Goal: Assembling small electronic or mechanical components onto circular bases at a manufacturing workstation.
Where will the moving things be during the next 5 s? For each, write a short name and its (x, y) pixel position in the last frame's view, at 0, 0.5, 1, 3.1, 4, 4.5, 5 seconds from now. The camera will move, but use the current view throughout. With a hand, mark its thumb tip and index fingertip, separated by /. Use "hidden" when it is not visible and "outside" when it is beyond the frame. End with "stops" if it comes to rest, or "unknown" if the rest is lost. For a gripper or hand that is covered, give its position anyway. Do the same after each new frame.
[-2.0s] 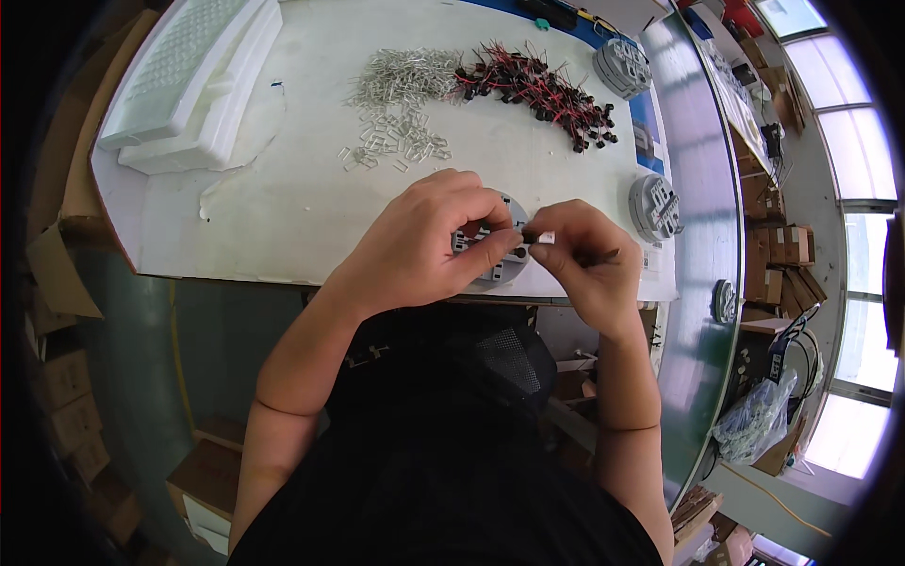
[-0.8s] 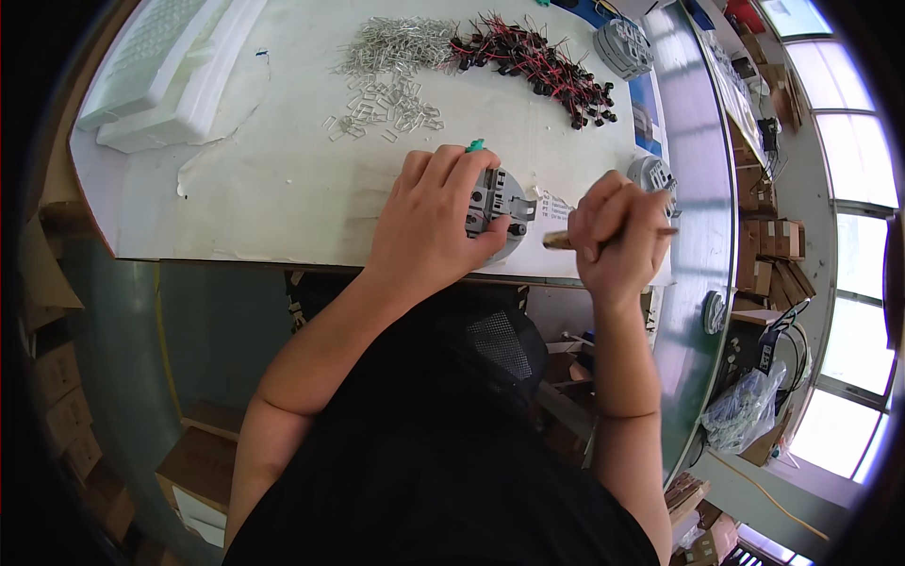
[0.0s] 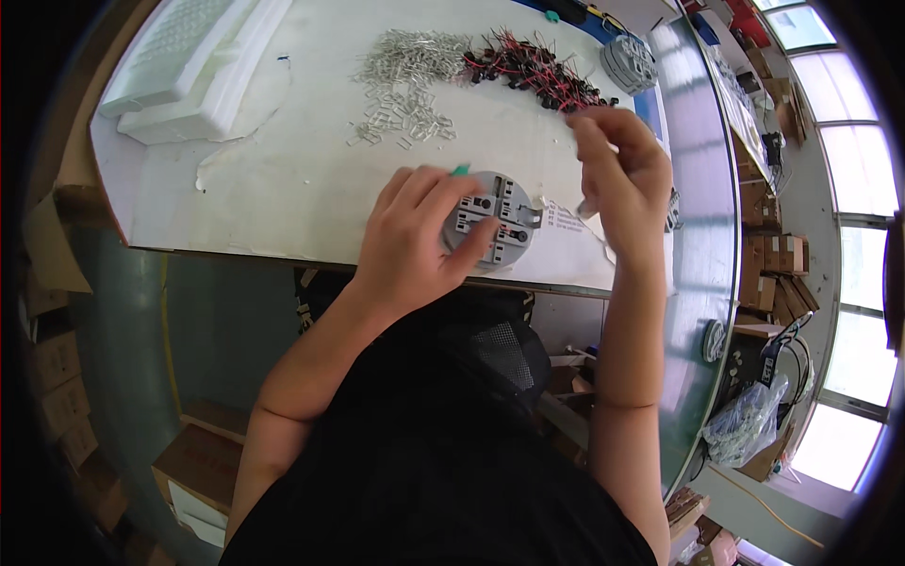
metal tweezers: (591, 191) (474, 109) (488, 107) (567, 191) (558, 186) (590, 194) (579, 199)
small green plug tool: (461, 171) (404, 205) (457, 200) (466, 208) (461, 206) (506, 185) hidden
U-shaped metal clip: hidden hidden (457, 124) (509, 194) (503, 192) hidden hidden
left hand: (479, 222)/(475, 187) (419, 211)/(411, 196) (461, 216)/(458, 187) (468, 223)/(466, 194) (458, 217)/(460, 189) (501, 201)/(507, 178) (506, 249)/(517, 177)
right hand: (583, 119)/(563, 153) (453, 133)/(459, 125) (459, 126)/(460, 116) (515, 194)/(529, 208) (513, 194)/(519, 208) (552, 159)/(541, 176) (582, 151)/(546, 173)

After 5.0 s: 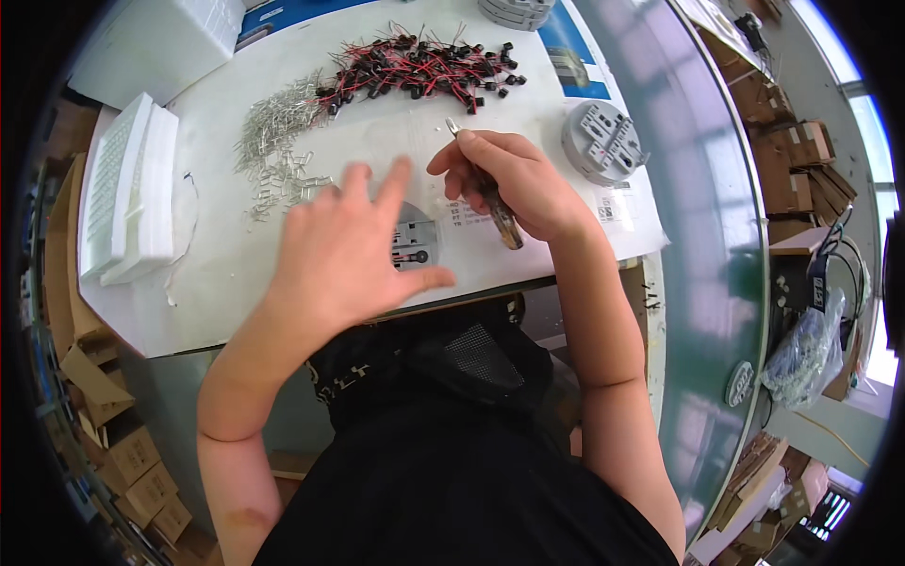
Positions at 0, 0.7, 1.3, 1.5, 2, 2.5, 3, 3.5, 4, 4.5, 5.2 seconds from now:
round gray plastic base: (407, 241) (403, 240) (401, 241) (396, 241) (385, 244) (373, 245) (356, 254) (345, 254) (410, 184) (735, 196) (692, 278)
round gray plastic base: (605, 140) (605, 140) (605, 140) (605, 140) (605, 140) (605, 140) (605, 140) (605, 140) (605, 140) (605, 140) (507, 163)
metal tweezers: (486, 184) (457, 213) (411, 245) (407, 245) (408, 244) (404, 245) hidden hidden hidden hidden hidden
small green plug tool: hidden hidden hidden hidden hidden hidden hidden hidden hidden (346, 242) (319, 224)
left hand: (425, 268)/(408, 190) (421, 299)/(370, 199) (433, 300)/(372, 201) (432, 301)/(371, 203) (430, 298)/(372, 202) (431, 297)/(371, 201) (432, 298)/(371, 204) (427, 288)/(371, 200) (359, 242)/(368, 215) (340, 244)/(346, 227) (344, 261)/(332, 230)
right hand: (465, 131)/(440, 171) (422, 240)/(456, 244) (420, 245)/(458, 251) (422, 249)/(452, 246) (423, 248)/(448, 243) (418, 253)/(441, 245) (411, 244)/(441, 239) (425, 247)/(455, 242) (503, 203)/(503, 163) (751, 179)/(758, 192) (555, 167)/(570, 182)

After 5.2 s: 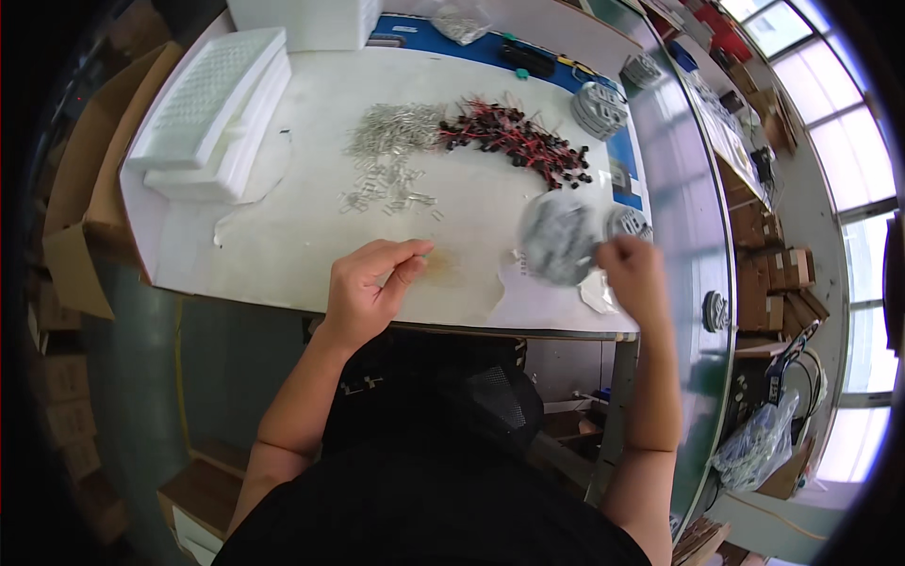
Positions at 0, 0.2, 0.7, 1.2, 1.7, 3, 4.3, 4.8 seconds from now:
round gray plastic base: (559, 238) (429, 274) (421, 278) (437, 274) (453, 270) (464, 268) stops
metal tweezers: hidden hidden hidden (514, 218) (519, 217) (502, 241) (572, 176) (564, 257)
small green plug tool: (409, 234) (405, 224) (399, 224) (415, 222) (430, 219) (428, 222) (456, 250) (476, 239)
black component with red leads: hidden hidden hidden hidden hidden hidden (557, 182) (525, 240)
U-shaped metal clip: hidden hidden (438, 207) (476, 232) (476, 233) (459, 246) hidden hidden
left hand: (424, 273)/(424, 243) (438, 311)/(419, 221) (432, 324)/(411, 220) unknown
right hand: (596, 249)/(601, 264) (478, 267)/(493, 272) (454, 216)/(455, 204) (480, 236)/(484, 223) (483, 235)/(490, 230) (468, 243)/(474, 246) (552, 184)/(557, 178) (540, 250)/(541, 231)

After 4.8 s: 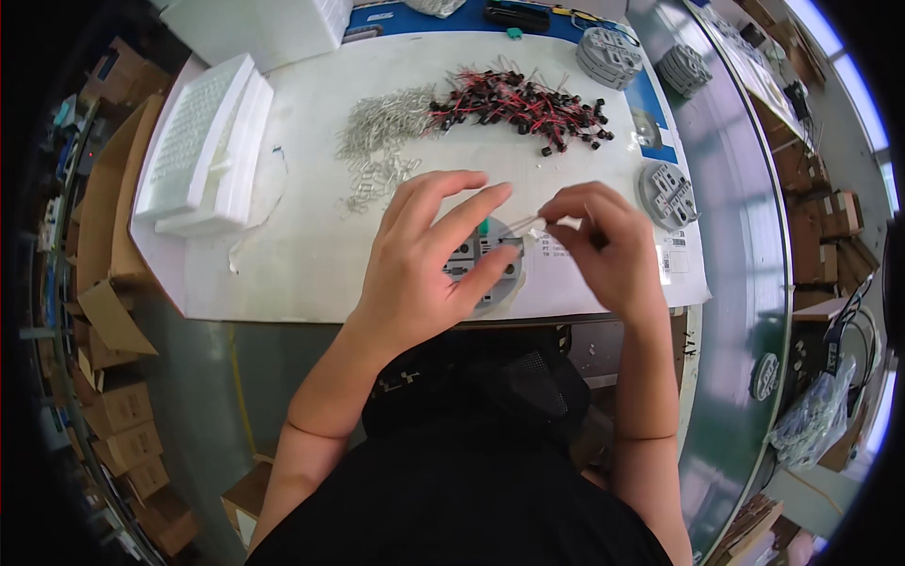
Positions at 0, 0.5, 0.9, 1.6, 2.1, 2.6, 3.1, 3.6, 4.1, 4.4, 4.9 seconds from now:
round gray plastic base: (482, 265) (482, 265) (482, 265) (482, 265) (482, 265) (481, 257) (482, 261) (480, 262) (469, 258) (462, 261) (467, 256)
metal tweezers: (587, 232) (568, 272) (568, 292) (558, 324) (574, 308) (526, 263) (534, 278) (547, 267) (607, 276) (529, 256) (483, 264)
black component with red leads: (540, 218) (511, 262) (507, 286) (512, 321) (518, 291) (509, 267) (508, 269) (509, 273) hidden hidden hidden
left hand: (500, 235)/(498, 183) (483, 268)/(482, 264) (489, 293)/(492, 295) (490, 324)/(484, 323) (496, 301)/(490, 297) (484, 271)/(474, 263) (497, 299)/(490, 258) (494, 300)/(490, 246) (506, 306)/(476, 206) (477, 316)/(449, 206) (488, 312)/(460, 206)
right hand: (559, 227)/(555, 206) (510, 274)/(519, 248) (509, 297)/(516, 276) (512, 325)/(518, 306) (514, 304)/(521, 278) (526, 273)/(522, 259) (524, 273)/(532, 268) (578, 215)/(535, 261) (589, 207)/(592, 261) (529, 252)/(554, 264) (485, 264)/(513, 270)

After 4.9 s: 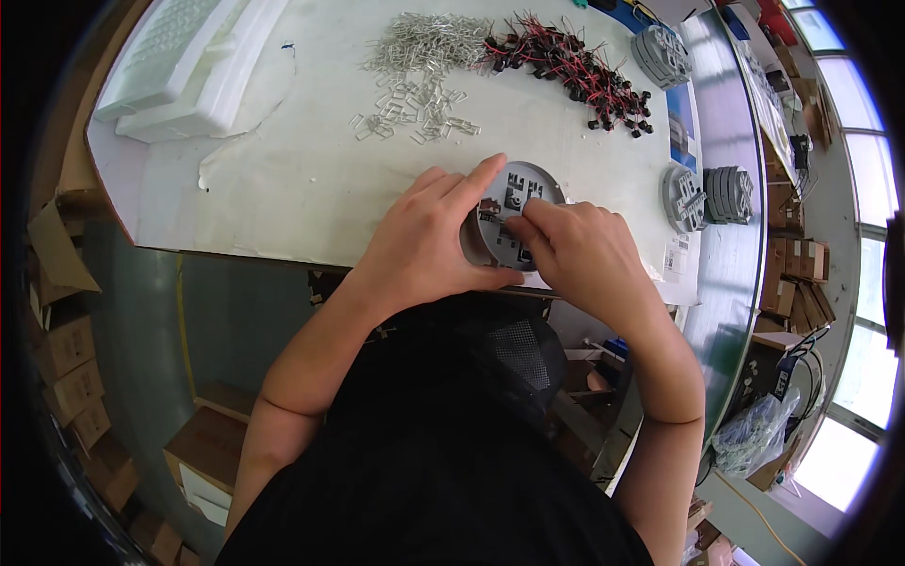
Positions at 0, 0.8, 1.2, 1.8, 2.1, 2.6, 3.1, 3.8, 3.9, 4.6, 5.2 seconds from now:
round gray plastic base: (515, 214) (520, 212) (516, 219) (521, 220) (582, 237) (746, 266) (761, 306) stops
round gray plastic base: (742, 195) (742, 195) (742, 195) (742, 195) (742, 195) (742, 195) (790, 312) (741, 214) (741, 213) (567, 236) (552, 216)
stack of round gray bases: (725, 195) (725, 195) (725, 195) (725, 195) (725, 195) (725, 195) (761, 305) (697, 201) stops
metal tweezers: (509, 224) (570, 238) (573, 232) (548, 282) (531, 313) (747, 293) (693, 317) (725, 191) (725, 190) (584, 178) (647, 191)
small green plug tool: hidden hidden hidden hidden hidden (643, 253) (658, 234) (671, 214) (659, 217) (516, 181) (516, 169)
left hand: (505, 276)/(502, 156) (509, 277)/(510, 157) (508, 278)/(506, 157) (481, 265)/(490, 169) (459, 220)/(475, 198) (620, 236)/(606, 224) (745, 269)/(736, 267) (666, 196)/(662, 193) (649, 194)/(647, 190) (505, 249)/(516, 158) (517, 230)/(519, 147)
right hand: (515, 224)/(538, 237) (512, 235)/(529, 235) (525, 241)/(524, 224) (522, 239)/(536, 230) (549, 262)/(579, 217) (762, 267)/(752, 274) (732, 274)/(711, 270) (709, 180)/(703, 178) (708, 182)/(707, 181) (582, 175)/(582, 160) (610, 152)/(610, 143)

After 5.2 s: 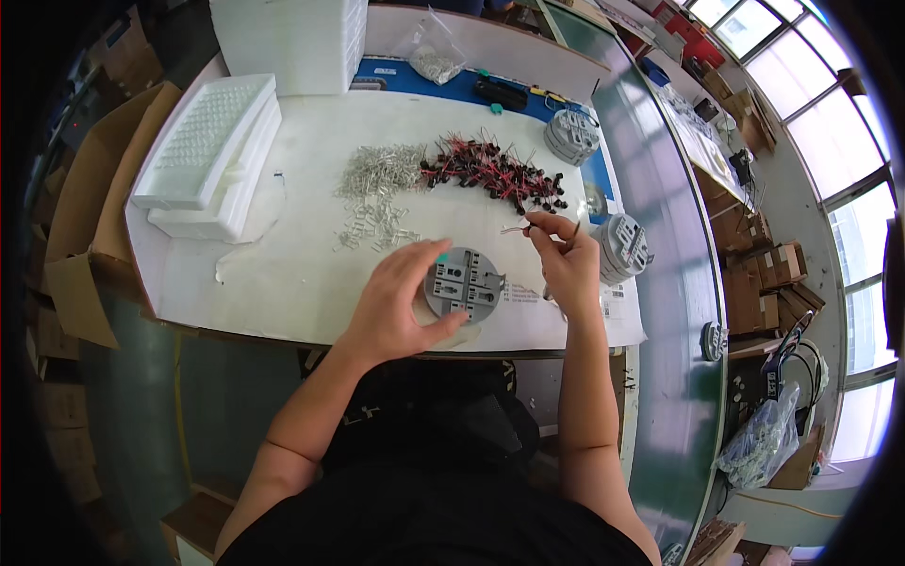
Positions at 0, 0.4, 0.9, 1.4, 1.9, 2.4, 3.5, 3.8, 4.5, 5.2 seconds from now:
metal tweezers: (566, 255) (554, 300) (536, 324) (561, 333) (513, 297) (562, 284) (440, 210) (440, 213) (496, 201) (525, 252)
small green plug tool: (443, 258) (465, 274) (462, 289) (455, 292) hidden hidden (375, 296) (394, 265) (388, 256) (446, 278)
black component with red leads: (527, 229) (500, 278) (502, 297) (514, 305) (494, 294) stops
U-shaped metal clip: hidden hidden hidden hidden hidden hidden (418, 234) (427, 237) (468, 227) (473, 245)
left hand: (458, 305)/(448, 242) (487, 286)/(479, 269) (481, 300)/(477, 295) (472, 304)/(467, 300) (461, 297)/(453, 284) (479, 290)/(465, 235) (383, 302)/(385, 285) (400, 272)/(402, 252) (391, 267)/(390, 244) (441, 289)/(452, 261)
right hand: (528, 232)/(529, 224) (500, 285)/(502, 267) (493, 309)/(497, 285) (512, 313)/(518, 296) (501, 302)/(501, 291) (552, 243)/(536, 284) (432, 241)/(437, 232) (430, 237)/(436, 230) (471, 234)/(477, 224) (479, 250)/(494, 248)

